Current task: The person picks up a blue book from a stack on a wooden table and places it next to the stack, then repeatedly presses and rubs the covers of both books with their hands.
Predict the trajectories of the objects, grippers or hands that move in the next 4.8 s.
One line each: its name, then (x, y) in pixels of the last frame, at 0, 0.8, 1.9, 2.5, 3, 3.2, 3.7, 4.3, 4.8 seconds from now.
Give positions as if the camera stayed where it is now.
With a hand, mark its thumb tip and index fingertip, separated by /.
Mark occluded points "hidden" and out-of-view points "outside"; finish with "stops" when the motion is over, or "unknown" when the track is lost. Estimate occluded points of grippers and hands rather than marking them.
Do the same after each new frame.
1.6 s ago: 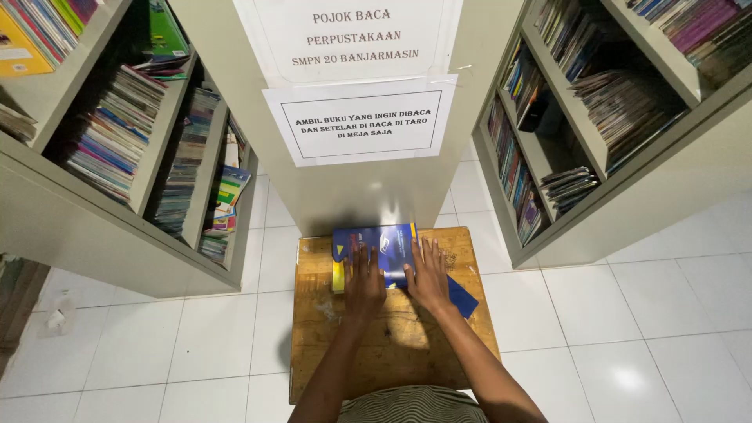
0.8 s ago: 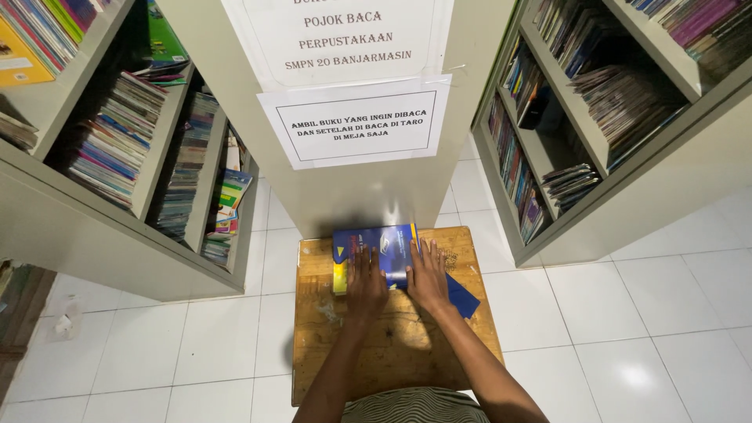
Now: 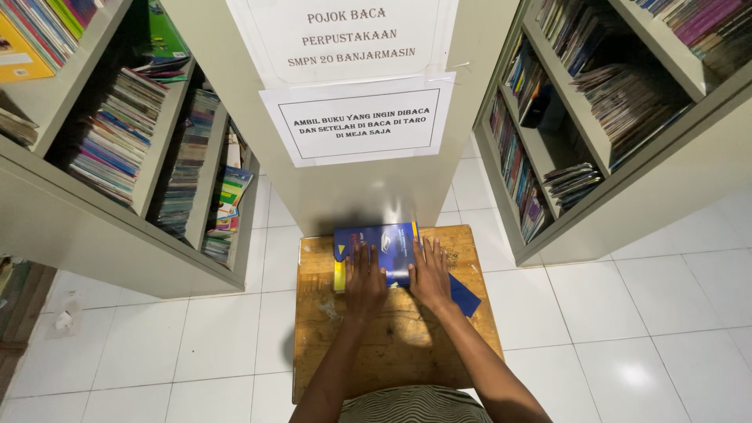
left hand: (383, 266)/(374, 247) (382, 267)/(374, 248) (379, 276)/(371, 254) (374, 273)/(366, 250) (370, 276)/(361, 254) (365, 274)/(353, 256) (370, 280)/(347, 263) (368, 278)/(335, 265) (364, 277)/(334, 272)
right hand: (410, 267)/(413, 239) (409, 266)/(412, 239) (408, 268)/(411, 242) (412, 268)/(414, 245) (414, 275)/(418, 252) (413, 277)/(421, 256) (415, 279)/(424, 257) (420, 277)/(428, 256) (419, 269)/(434, 260)

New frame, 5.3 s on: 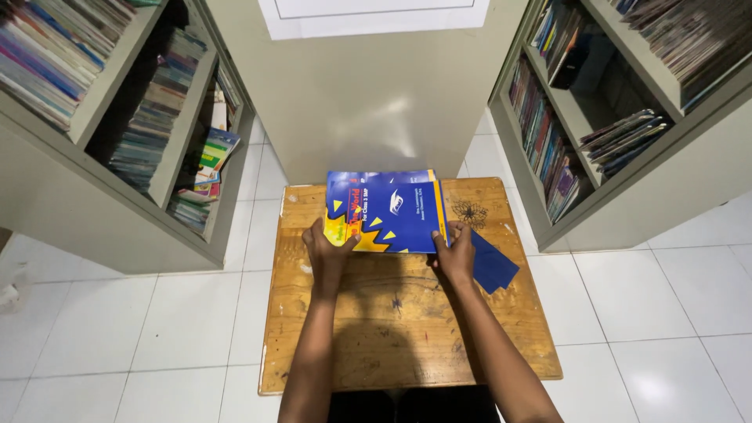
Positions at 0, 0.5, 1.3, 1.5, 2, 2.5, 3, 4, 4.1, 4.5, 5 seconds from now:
blue and yellow book: (385, 215) (392, 239) (395, 278) (397, 281) stops
dark blue cloth: (491, 262) (491, 262) (491, 262) (491, 262) (491, 262) (480, 245) (462, 261) (445, 288) (447, 288) (447, 282) (453, 262)
left hand: (364, 237)/(324, 220) (344, 255)/(332, 244) (350, 277)/(344, 286) (348, 288)/(342, 292) (359, 280)/(351, 253) (387, 275)/(379, 251) stops
right hand: (435, 233)/(449, 225) (444, 254)/(456, 239) (455, 285)/(465, 301) (455, 290)/(466, 302) (464, 276)/(469, 269) (471, 253)/(474, 238) (469, 254)/(469, 253) (412, 294)/(429, 266) (412, 295)/(429, 267) (416, 291)/(430, 264) (421, 268)/(438, 246)

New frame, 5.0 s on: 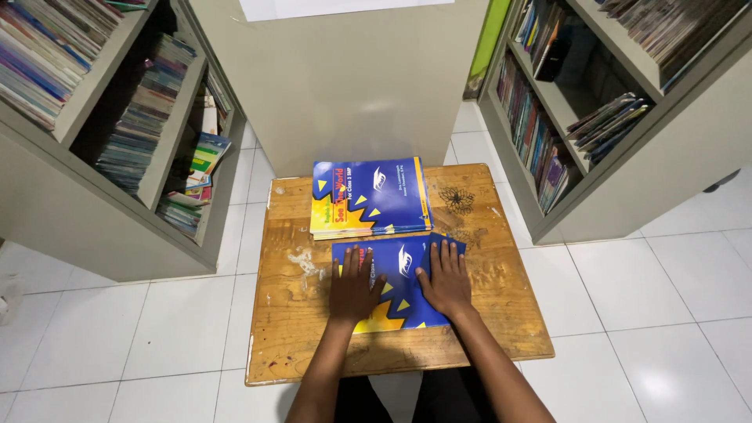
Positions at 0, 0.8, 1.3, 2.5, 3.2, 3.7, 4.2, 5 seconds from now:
dark blue cloth: (445, 254) (444, 265) (429, 288) (443, 249) (441, 272) (429, 280) (423, 258) (442, 242)
right hand: (416, 268)/(432, 245) (417, 282)/(430, 257) (404, 299)/(415, 273) (414, 262)/(431, 240) (412, 290)/(430, 262) (406, 297)/(417, 267) (401, 273)/(412, 248) (415, 256)/(431, 232)

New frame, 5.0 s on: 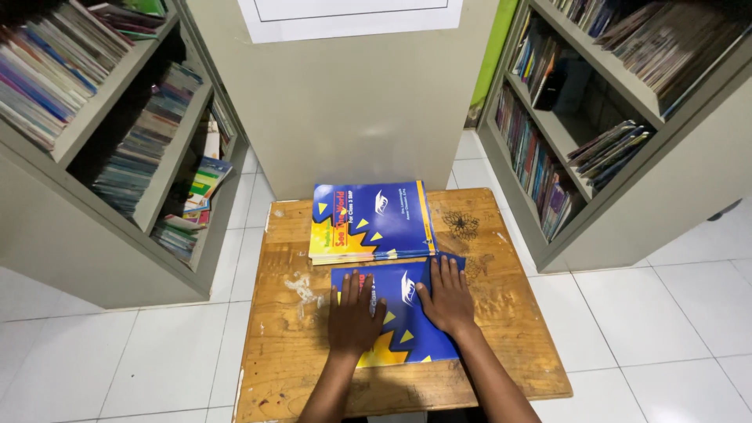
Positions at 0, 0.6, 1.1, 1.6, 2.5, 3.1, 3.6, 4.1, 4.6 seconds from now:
dark blue cloth: (447, 269) (451, 288) (450, 301) (428, 306) (434, 273) (450, 283) (442, 305) (425, 306) (428, 280)
right hand: (418, 283)/(434, 258) (423, 306)/(440, 278) (421, 323)/(438, 292) (403, 325)/(414, 295) (405, 287)/(422, 264) (419, 299)/(437, 275) (405, 328)/(427, 298) (397, 327)/(411, 299) (401, 297)/(415, 271)

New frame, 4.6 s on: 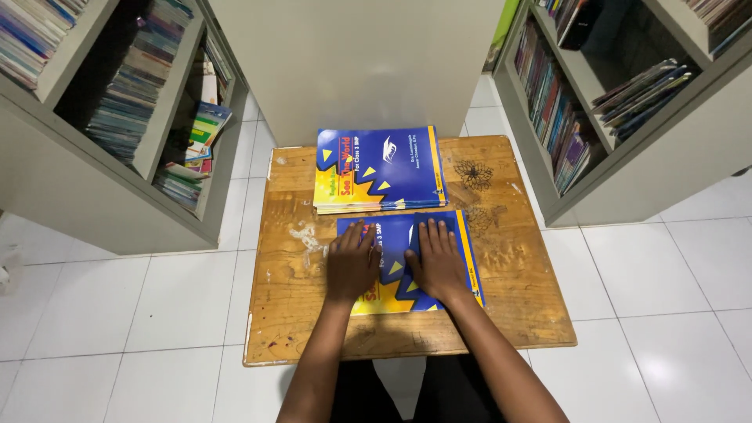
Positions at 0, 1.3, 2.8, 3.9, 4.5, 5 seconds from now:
dark blue cloth: (434, 235) (456, 242) (431, 252) (448, 225) (452, 229) (453, 242)
right hand: (406, 253)/(421, 226) (426, 260)/(444, 236) (407, 274)/(417, 246) (417, 242)/(435, 218) (422, 251)/(438, 225) (423, 264)/(438, 237)

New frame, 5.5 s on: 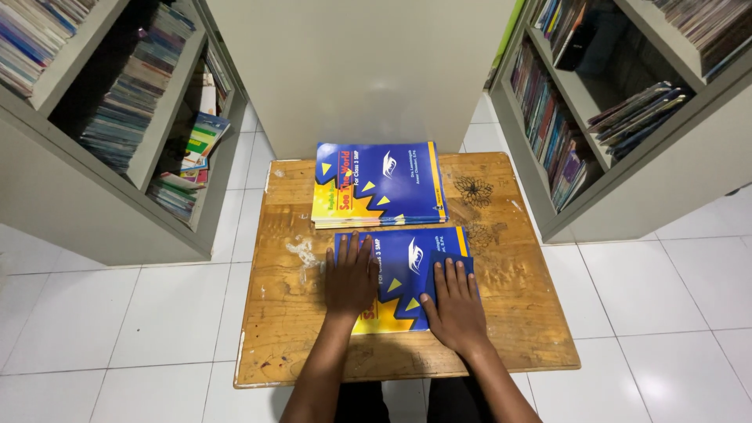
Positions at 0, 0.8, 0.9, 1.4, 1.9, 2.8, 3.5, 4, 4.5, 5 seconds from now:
dark blue cloth: (452, 273) (431, 253) (434, 246) (451, 239) (455, 249) (430, 256) (445, 241) (455, 244) (457, 262) (441, 282)
right hand: (423, 295)/(438, 263) (403, 269)/(418, 240) (406, 261)/(421, 235) (421, 254)/(438, 230) (422, 268)/(439, 243) (402, 276)/(415, 246) (415, 255)/(432, 230) (422, 267)/(440, 239) (423, 287)/(441, 257) (412, 310)/(427, 274)

